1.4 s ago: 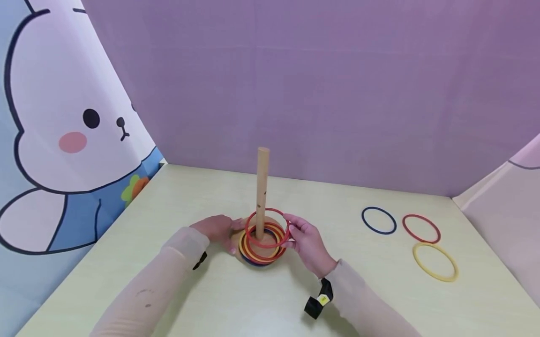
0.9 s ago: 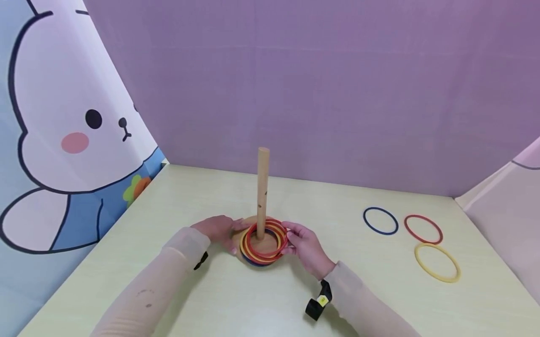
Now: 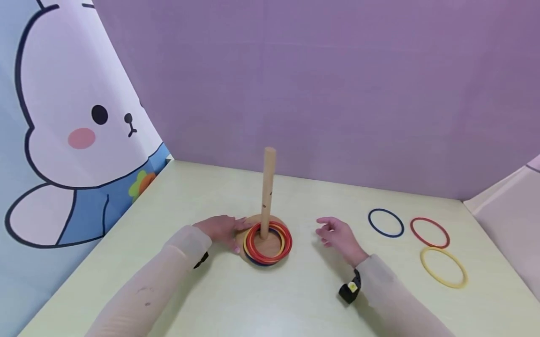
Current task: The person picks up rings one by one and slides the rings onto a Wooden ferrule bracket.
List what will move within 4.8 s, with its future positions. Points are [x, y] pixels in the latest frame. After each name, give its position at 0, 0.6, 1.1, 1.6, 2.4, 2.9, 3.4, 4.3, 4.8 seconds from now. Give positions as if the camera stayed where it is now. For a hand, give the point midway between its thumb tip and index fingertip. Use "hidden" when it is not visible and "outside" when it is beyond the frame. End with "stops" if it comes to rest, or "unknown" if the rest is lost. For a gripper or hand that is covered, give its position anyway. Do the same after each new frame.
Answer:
blue plastic ring: [386, 223] [386, 223] [384, 220] [385, 222] [343, 233] [311, 251] [297, 239] [297, 170] [279, 151]
right hand: [316, 227] [378, 229] [379, 236] [379, 238] [353, 240] [324, 239] [315, 226] [322, 171] [304, 154]

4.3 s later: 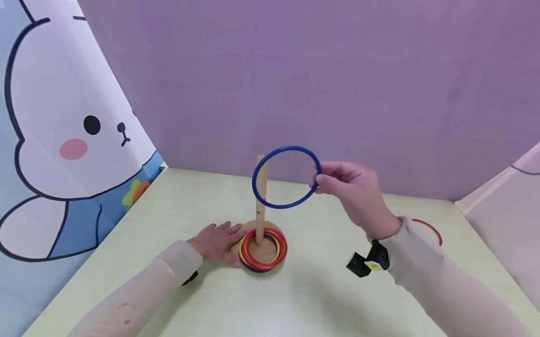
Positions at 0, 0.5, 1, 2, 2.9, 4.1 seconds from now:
blue plastic ring: [287, 177] [269, 158] [262, 174] [264, 216] [264, 243] [265, 246]
right hand: [312, 177] [295, 160] [285, 176] [283, 220] [279, 245] [332, 244]

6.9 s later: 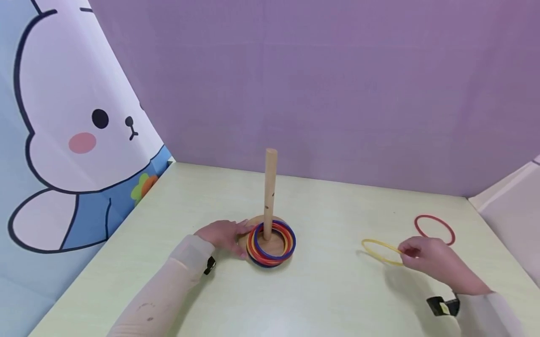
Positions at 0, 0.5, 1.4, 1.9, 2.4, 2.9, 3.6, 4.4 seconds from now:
yellow plastic ring: [385, 253] [345, 248] [338, 200] [325, 161] [297, 148] [277, 173] [281, 216] [277, 234]
right hand: [401, 257] [365, 250] [364, 210] [352, 174] [320, 161] [298, 183] [297, 225] [294, 241]

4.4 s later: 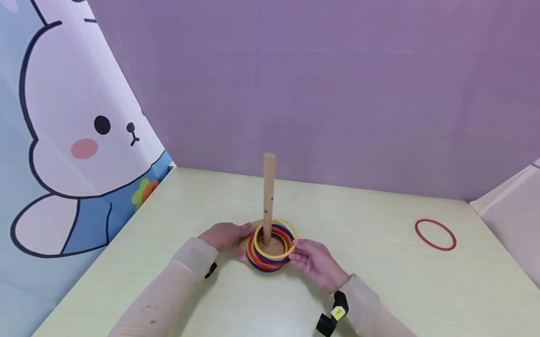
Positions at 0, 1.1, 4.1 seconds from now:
yellow plastic ring: [275, 239] [265, 232] [265, 232]
red plastic ring: [435, 234] [435, 234] [398, 226]
right hand: [292, 245] [291, 249] [403, 233]

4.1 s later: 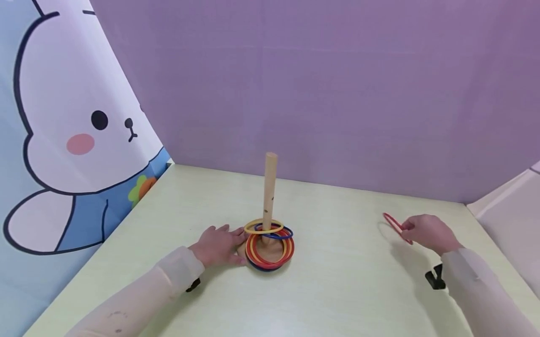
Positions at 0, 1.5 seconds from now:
red plastic ring: [398, 228] [304, 210]
right hand: [401, 235] [329, 215]

